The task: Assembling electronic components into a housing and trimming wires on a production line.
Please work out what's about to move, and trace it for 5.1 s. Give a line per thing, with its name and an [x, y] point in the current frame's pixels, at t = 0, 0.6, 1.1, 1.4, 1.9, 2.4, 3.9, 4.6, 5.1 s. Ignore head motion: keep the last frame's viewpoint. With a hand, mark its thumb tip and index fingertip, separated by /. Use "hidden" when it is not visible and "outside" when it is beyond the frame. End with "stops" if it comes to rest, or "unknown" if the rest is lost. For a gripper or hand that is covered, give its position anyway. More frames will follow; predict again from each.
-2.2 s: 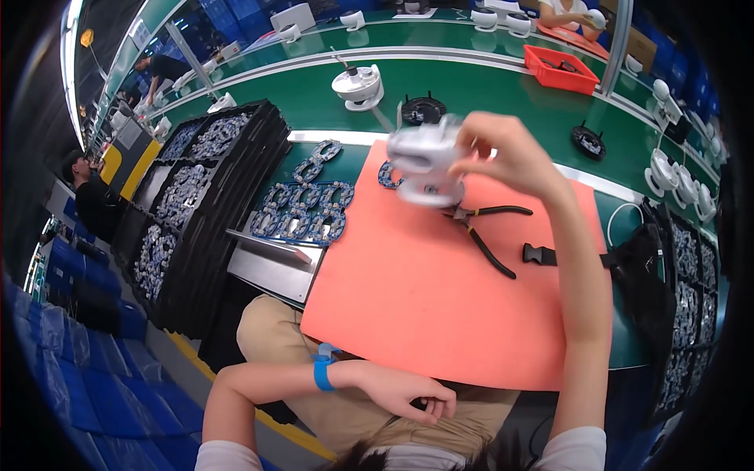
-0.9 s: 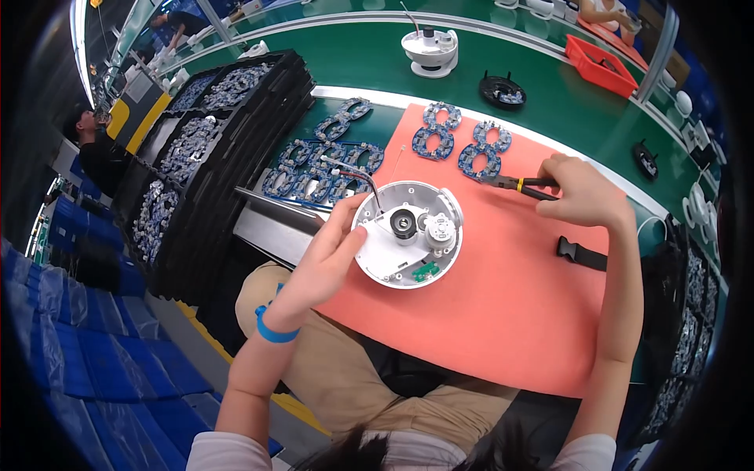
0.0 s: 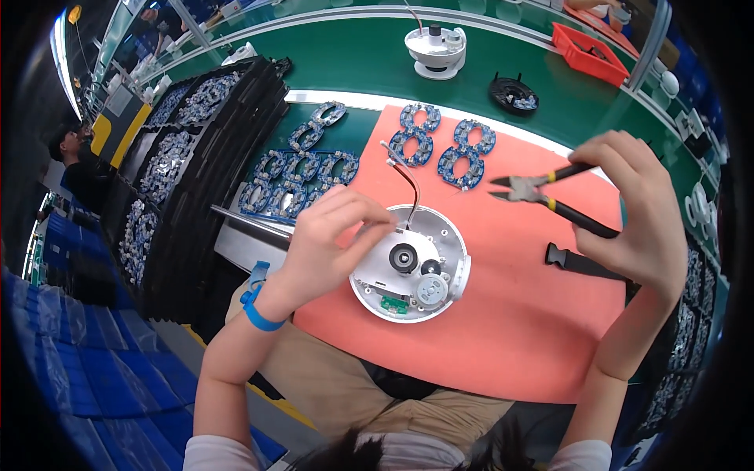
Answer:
white round camera housing: [409, 263] [411, 263] [411, 264] [410, 261] [415, 262] [420, 253] [495, 98] stops
white round camera housing: [436, 52] [436, 52] [436, 52] [436, 52] [436, 52] [436, 52] [559, 87] [468, 227] [454, 253]
black and yellow cutting pliers: [547, 191] [452, 224] [452, 225] [477, 192] [451, 202] [461, 190] [565, 88] [504, 298] [539, 181]
left hand: [386, 232]/[390, 226] [383, 226]/[384, 218] [386, 227]/[388, 220] [360, 202]/[358, 194] [359, 271]/[357, 263] [389, 390]/[396, 384] [431, 358]/[441, 338] [431, 393]/[440, 387] [414, 344]/[426, 333]
right hand: [590, 225]/[589, 163] [503, 249]/[491, 200] [507, 246]/[498, 208] [513, 224]/[507, 187] [446, 236]/[451, 217] [460, 227]/[454, 218] [570, 97]/[567, 88] [517, 274]/[523, 276] [542, 173]/[526, 139]

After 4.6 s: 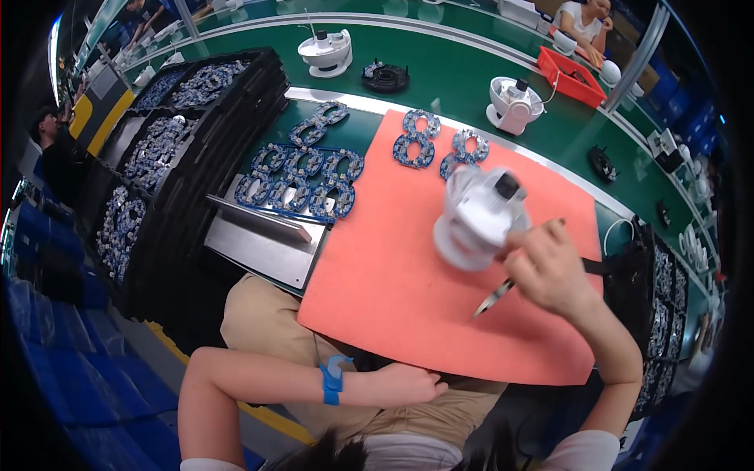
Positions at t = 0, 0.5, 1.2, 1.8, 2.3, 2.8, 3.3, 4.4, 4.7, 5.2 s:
white round camera housing: [481, 218] [470, 241] [454, 247] [407, 252] [411, 254] [418, 253] [417, 256] [431, 243] [525, 127] [589, 149]
black and yellow cutting pliers: [507, 284] [540, 180] [500, 185] [456, 228] [487, 211] [451, 216] [440, 219] [453, 187] [554, 128] [582, 173]
left hand: [428, 388]/[436, 381] [435, 328]/[450, 315] [408, 249]/[412, 226] [368, 215]/[388, 197] [367, 235]/[390, 227] [379, 216]/[387, 208] [379, 215]/[384, 207] [335, 191]/[340, 177] [339, 202]/[345, 191] [401, 246]/[405, 241]
right hand: [515, 263]/[522, 263] [539, 175]/[532, 145] [506, 197]/[506, 187] [482, 256]/[482, 215] [518, 225]/[517, 214] [484, 220]/[485, 192] [476, 218]/[474, 204] [445, 224]/[449, 214] [535, 140]/[535, 142] [589, 153]/[586, 157]

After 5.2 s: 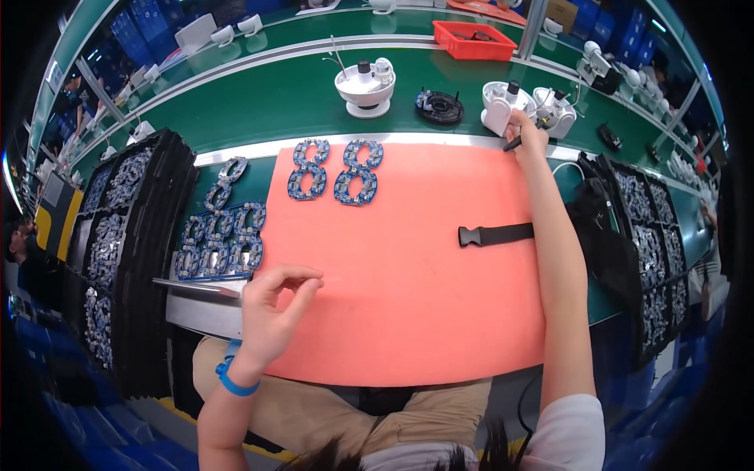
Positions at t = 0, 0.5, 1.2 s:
white round camera housing: [507, 108] [526, 117] [526, 117]
white round camera housing: [365, 87] [365, 87] [413, 84]
black and yellow cutting pliers: [516, 134] [439, 96] [404, 104]
left hand: [313, 283]/[315, 277] [354, 293]/[355, 289] [305, 256]/[303, 246]
right hand: [516, 110]/[515, 116] [427, 100]/[439, 95] [426, 104]/[410, 93]

